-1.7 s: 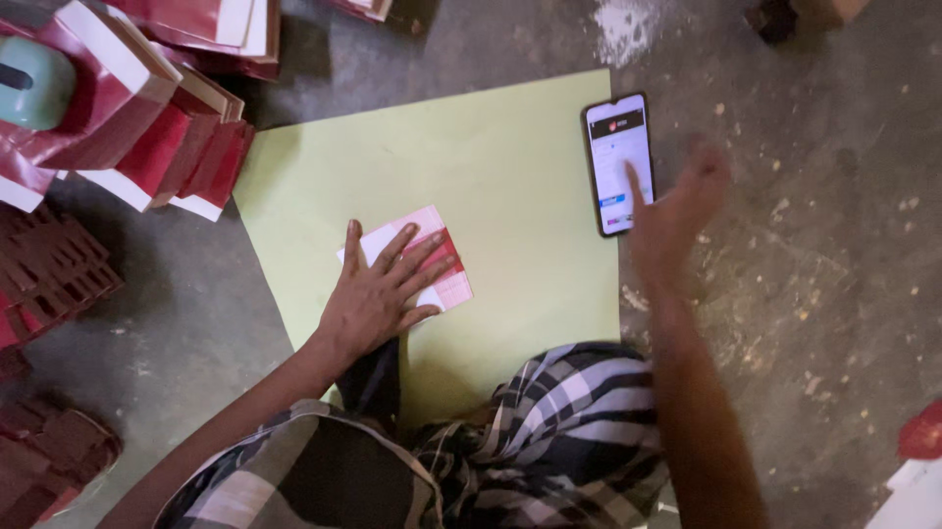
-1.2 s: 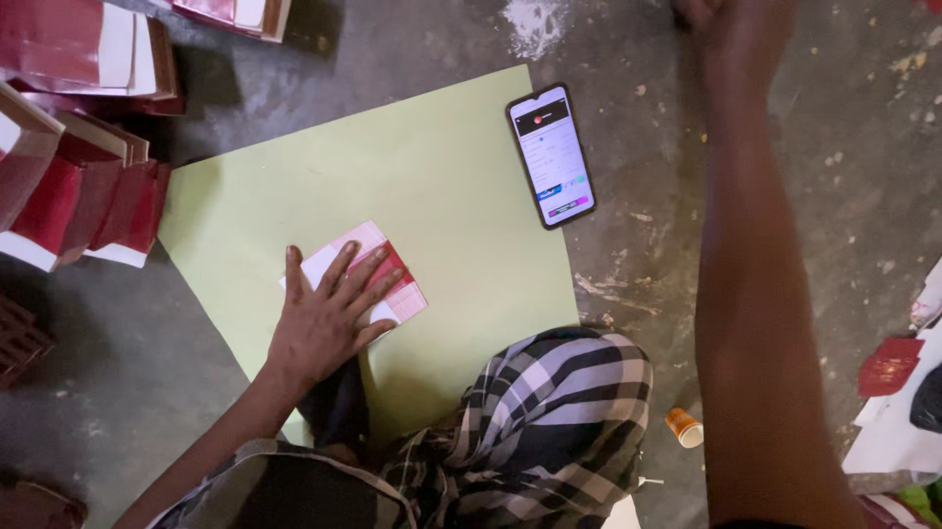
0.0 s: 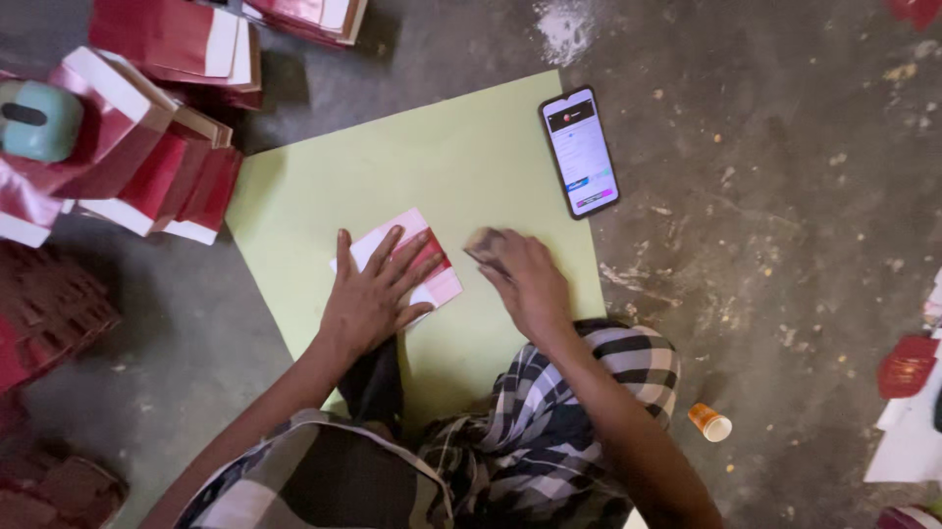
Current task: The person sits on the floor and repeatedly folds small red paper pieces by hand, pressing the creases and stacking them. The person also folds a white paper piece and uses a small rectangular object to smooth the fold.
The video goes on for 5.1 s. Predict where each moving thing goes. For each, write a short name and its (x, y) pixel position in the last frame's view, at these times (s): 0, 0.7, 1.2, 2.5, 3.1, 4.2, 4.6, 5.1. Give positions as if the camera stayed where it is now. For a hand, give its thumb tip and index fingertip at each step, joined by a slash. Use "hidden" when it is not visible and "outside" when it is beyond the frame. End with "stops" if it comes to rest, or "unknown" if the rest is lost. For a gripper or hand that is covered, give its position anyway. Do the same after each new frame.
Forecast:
bunch of red and white paper pieces: (408, 264) (401, 261) (392, 265) (383, 258) (379, 267) (382, 253) (375, 264) (374, 274)
brown wooden block: (487, 247) (463, 182) (433, 216) (412, 224) (409, 231) (458, 233) (420, 239) (417, 245)
left hand: (433, 304)/(441, 247) (427, 305)/(434, 249) (419, 308)/(423, 247) (399, 312)/(384, 261) (394, 314)/(382, 267) (410, 294)/(398, 234) (405, 322)/(393, 268) (401, 327)/(390, 287)
right hand: (501, 258)/(506, 227) (449, 196)/(505, 154) (433, 224)/(431, 184) (409, 244)/(410, 203) (398, 237)/(395, 197) (445, 232)/(453, 192) (421, 244)/(425, 206) (407, 241)/(403, 205)

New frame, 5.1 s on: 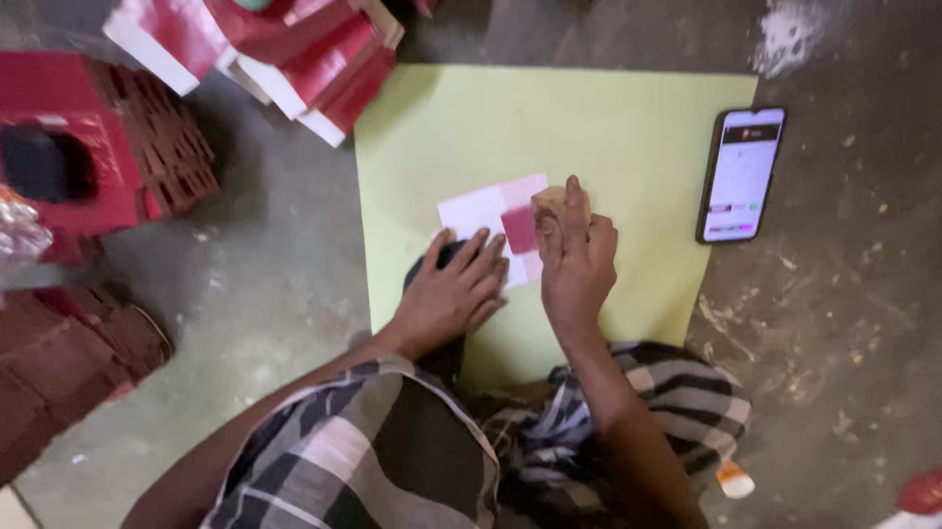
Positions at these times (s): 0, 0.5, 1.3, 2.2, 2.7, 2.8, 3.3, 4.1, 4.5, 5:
bunch of red and white paper pieces: (497, 228) (504, 213) (504, 217) (511, 222) (540, 243) (551, 239) (535, 246) (481, 245) (291, 123) (101, 75)
brown wooden block: (558, 216) (587, 243) (660, 95) stops
small black case: (44, 162) (44, 162) (44, 162) (44, 162) (44, 162) (44, 162) (44, 162) (44, 162) (80, 109) (64, 94)
left hand: (505, 292)/(509, 248) (502, 299)/(507, 265) (503, 230)/(492, 199) (521, 222)/(522, 215) (510, 262)/(528, 217) (506, 252)/(530, 221) (508, 249)/(520, 214) (372, 249)/(352, 209) (145, 119)/(30, 78) (127, 122)/(35, 84)
right hand: (552, 209)/(572, 171) (561, 232)/(586, 212) (571, 220)/(589, 192) (553, 243)/(554, 223) (568, 269)/(602, 219) (566, 259)/(598, 214) (560, 253)/(580, 217) (525, 256)/(528, 229) (347, 136)/(346, 119) (123, 80)/(134, 60)

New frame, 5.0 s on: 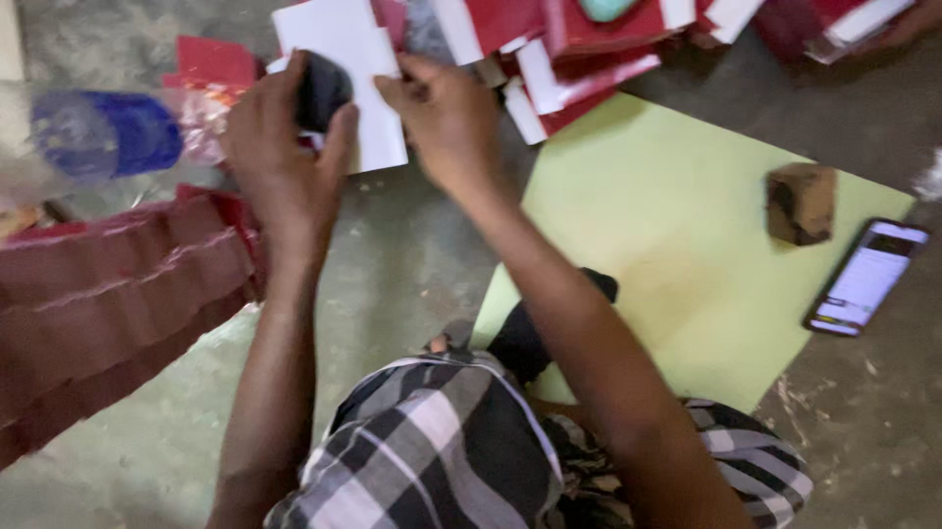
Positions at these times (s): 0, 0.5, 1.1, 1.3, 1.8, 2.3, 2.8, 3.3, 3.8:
bunch of red and white paper pieces: (350, 81) (368, 187) stops
brown wooden block: (799, 203) (815, 240) outside outside outside outside hidden hidden hidden
black smartphone: (865, 276) (865, 276) (865, 276) (865, 276) (865, 276) (843, 318) outside outside outside
small black case: (321, 91) (355, 123) (355, 123) hidden hidden hidden hidden hidden hidden
left hand: (349, 124)/(298, 74) (491, 255)/(492, 238) (586, 388)/(597, 376) (586, 391)/(606, 381) (578, 387)/(606, 376) (582, 381)/(598, 373) (567, 378)/(590, 370) (570, 382)/(592, 373) (554, 362)/(573, 354)
right hand: (376, 95)/(381, 76) (741, 252)/(820, 221) outside outside outside (791, 324)/(913, 342) outside outside (813, 433)/(867, 462)

